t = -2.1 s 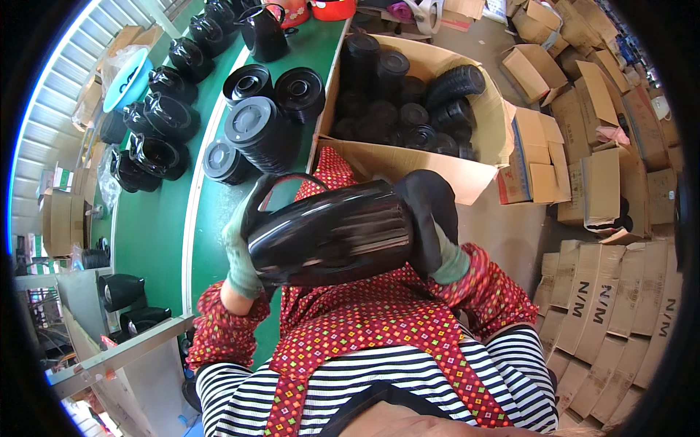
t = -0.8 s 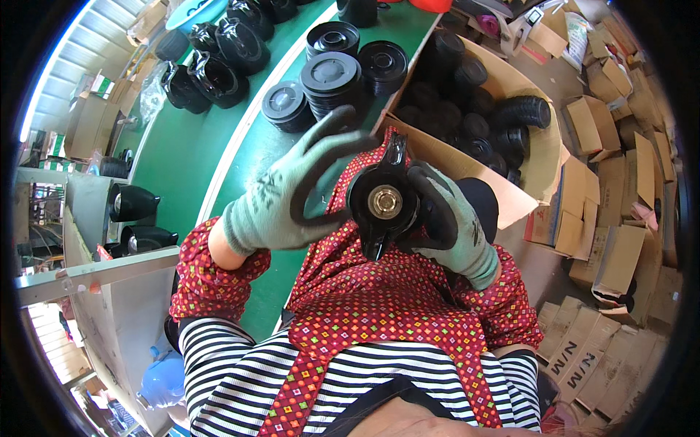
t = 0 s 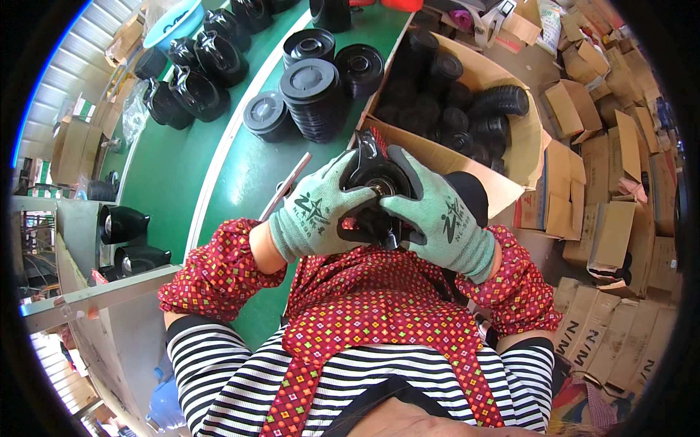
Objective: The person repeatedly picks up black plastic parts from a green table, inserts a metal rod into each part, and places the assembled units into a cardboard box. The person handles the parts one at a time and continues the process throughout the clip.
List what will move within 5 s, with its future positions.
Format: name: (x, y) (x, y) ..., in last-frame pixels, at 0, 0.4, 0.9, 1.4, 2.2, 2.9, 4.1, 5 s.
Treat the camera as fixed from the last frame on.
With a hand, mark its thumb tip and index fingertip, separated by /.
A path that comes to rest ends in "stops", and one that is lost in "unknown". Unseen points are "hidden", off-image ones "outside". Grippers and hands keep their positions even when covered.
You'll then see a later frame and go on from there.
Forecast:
glossy black thermos jug: (378, 192) (399, 195) (408, 244) (424, 221) (392, 216) (419, 247) (417, 245) (164, 142)
metal T-handle wrench: (287, 184) (287, 184) (285, 186) (372, 147) (437, 168) (420, 199) (280, 209) (281, 222)
left hand: (365, 239)/(383, 192) (400, 240)/(381, 175) (278, 217)/(264, 175) (339, 191)/(343, 147) (486, 258)/(508, 211) (409, 200)/(407, 139) (270, 228)/(260, 225) (164, 150)/(176, 156)
right hand: (401, 233)/(383, 197) (447, 197)/(423, 179) (391, 195)/(413, 186) (425, 197)/(412, 164) (416, 189)/(408, 174) (414, 182)/(413, 173) (429, 239)/(438, 205) (330, 199)/(330, 181)

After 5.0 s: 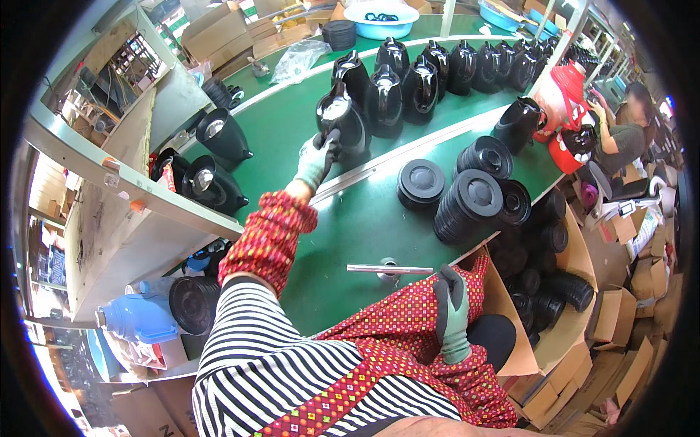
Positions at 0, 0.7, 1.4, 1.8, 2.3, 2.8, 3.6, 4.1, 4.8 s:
glossy black thermos jug: (223, 138) (222, 135) (411, 258) (443, 304) (385, 264) (406, 276) (439, 325) (483, 336) (479, 331)
round black plastic base cap: (480, 192) (480, 192) (480, 192) (480, 192) (478, 192) (465, 266) (499, 362) (523, 358) (520, 351)
left hand: (336, 130)/(338, 142) (235, 133)/(214, 129) (361, 295)/(379, 281) (395, 299)/(415, 236) (381, 272)/(389, 235) (394, 279)/(412, 265) (418, 293)/(434, 289) (447, 300)/(456, 250) (443, 307)/(455, 261)
right hand: (438, 283)/(444, 270) (438, 289)/(439, 274) (419, 257)/(413, 231) (492, 321)/(472, 308) (456, 209)/(476, 169) (455, 289)/(483, 235) (454, 390)/(514, 338) (523, 356)/(543, 314) (505, 352)/(532, 310)

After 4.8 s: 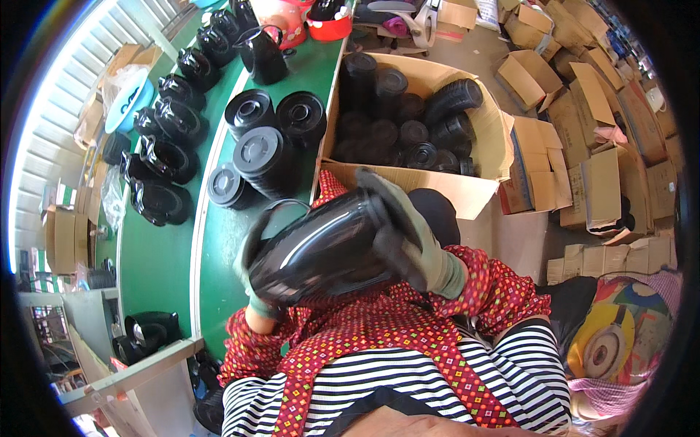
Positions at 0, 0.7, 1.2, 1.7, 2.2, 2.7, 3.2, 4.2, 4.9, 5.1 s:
glossy black thermos jug: (323, 249) (318, 258) (334, 240) (349, 254) (333, 249) (328, 232) (328, 239) (347, 225) (390, 262) (385, 269)
metal T-handle wrench: (256, 269) (256, 269) (256, 269) (256, 269) (256, 269) (256, 269) (256, 269) (256, 269) (278, 246) (277, 250)
round black plastic base cap: (380, 222) hidden hidden (408, 238) (403, 245) hidden hidden hidden hidden (373, 227)
left hand: (302, 254)/(273, 216) (301, 241)/(280, 201) (332, 194)/(313, 162) (318, 254)/(316, 215) (330, 256)/(327, 221) (294, 228)/(291, 197) (314, 289)/(315, 220) (358, 269)/(305, 187) (275, 273)/(257, 237) (269, 274)/(264, 247)
right hand: (366, 238)/(362, 174) (374, 224)/(352, 190) (380, 204)/(363, 177) (401, 190)/(370, 198) (393, 288)/(382, 199) (389, 207)/(379, 184) (367, 271)/(333, 225) (394, 233)/(398, 194) (371, 216)/(382, 203) (365, 232)/(368, 220)

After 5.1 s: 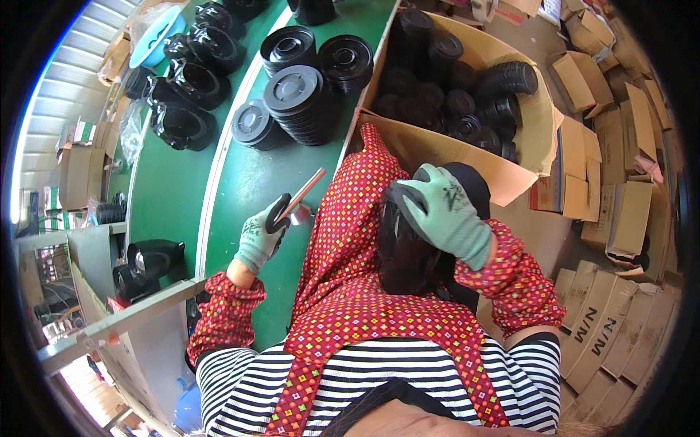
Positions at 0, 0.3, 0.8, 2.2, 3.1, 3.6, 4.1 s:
glossy black thermos jug: (411, 243) (406, 227) hidden (411, 214) (413, 211) (212, 205) (155, 138)
metal T-handle wrench: (299, 199) (348, 153) hidden (414, 177) (297, 189) (276, 198) (276, 198)
left hand: (287, 224)/(285, 194) (317, 194)/(324, 150) (452, 209)/(478, 179) (400, 170)/(403, 159) (292, 212)/(276, 186) (216, 233)/(221, 223) (158, 139)/(162, 145)
right hand: (399, 199)/(403, 187) (407, 195)/(392, 169) (408, 159)/(396, 145) (428, 191)/(428, 160) (451, 183)/(451, 159) (328, 176)/(322, 162) (331, 217)/(318, 192)

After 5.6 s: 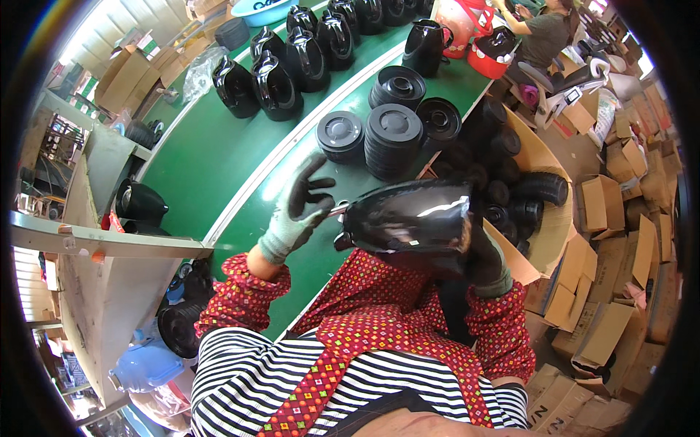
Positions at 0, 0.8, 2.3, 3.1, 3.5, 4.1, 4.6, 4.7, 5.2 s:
glossy black thermos jug: (407, 224) (334, 241) (426, 257) (418, 266) (410, 233) (395, 254) (409, 230) (414, 224) (439, 239)
round black plastic base cap: (395, 125) (392, 124) hidden hidden (482, 253) (476, 276) (475, 253) hidden hidden
left hand: (333, 207)/(320, 158) (327, 231)/(334, 209) (385, 229)/(392, 194) (397, 240)/(411, 202) (387, 225)/(395, 191) (398, 260)/(413, 236) (376, 208)/(384, 186) (385, 202)/(395, 176) (399, 265)/(448, 224)
right hand: (463, 229)/(439, 213) (381, 145)/(386, 106) (469, 258)/(458, 230) (486, 245)/(462, 225) (477, 245)/(461, 213) (435, 326)/(458, 257) (478, 246)/(483, 215) (458, 255)/(483, 216) (439, 278)/(450, 234)

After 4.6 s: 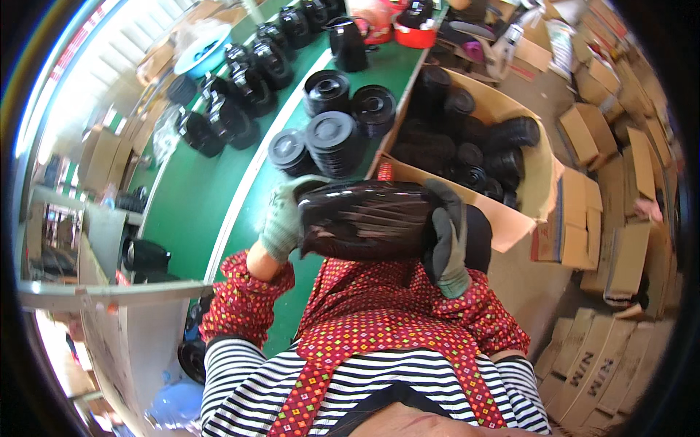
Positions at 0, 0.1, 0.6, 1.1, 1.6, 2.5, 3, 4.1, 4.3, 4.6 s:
glossy black thermos jug: (366, 220) (364, 212) (388, 218) (386, 215) (437, 241) (424, 234) stops
metal T-handle wrench: (308, 223) (308, 223) (308, 223) (308, 223) (308, 223) (389, 217) hidden (398, 254) (405, 250) (418, 227)
round black plastic base cap: (433, 221) hidden hidden hidden hidden (427, 206) stops
left hand: (328, 209)/(331, 186) (333, 201)/(335, 174) (358, 255)/(387, 201) (369, 256)/(384, 215) (369, 284)/(354, 216) (384, 205)/(399, 160) (474, 234)/(492, 205) (405, 200)/(418, 179) (413, 203)/(426, 189) (409, 191)/(417, 180)
right hand: (434, 213)/(434, 181) (414, 228)/(426, 182) (402, 256)/(393, 210) (398, 256)/(392, 209) (467, 200)/(461, 191) (421, 176)/(412, 152) (422, 206)/(413, 193) (435, 212)/(432, 185) (441, 217)/(439, 189) (442, 214)/(444, 177)

